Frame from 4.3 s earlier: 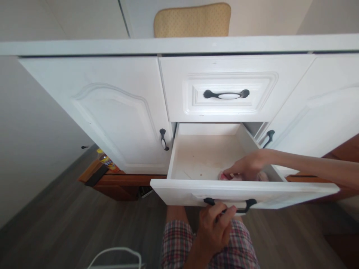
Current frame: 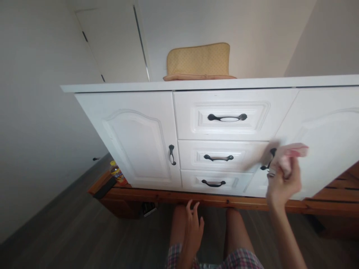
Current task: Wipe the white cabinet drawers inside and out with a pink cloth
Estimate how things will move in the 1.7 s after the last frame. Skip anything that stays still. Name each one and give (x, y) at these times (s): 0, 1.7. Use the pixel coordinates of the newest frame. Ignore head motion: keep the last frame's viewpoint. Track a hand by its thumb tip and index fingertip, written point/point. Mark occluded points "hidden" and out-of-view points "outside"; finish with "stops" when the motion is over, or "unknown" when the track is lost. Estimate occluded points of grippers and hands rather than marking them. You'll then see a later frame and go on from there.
left hand: (198, 217)/(199, 203) (215, 192)/(216, 184)

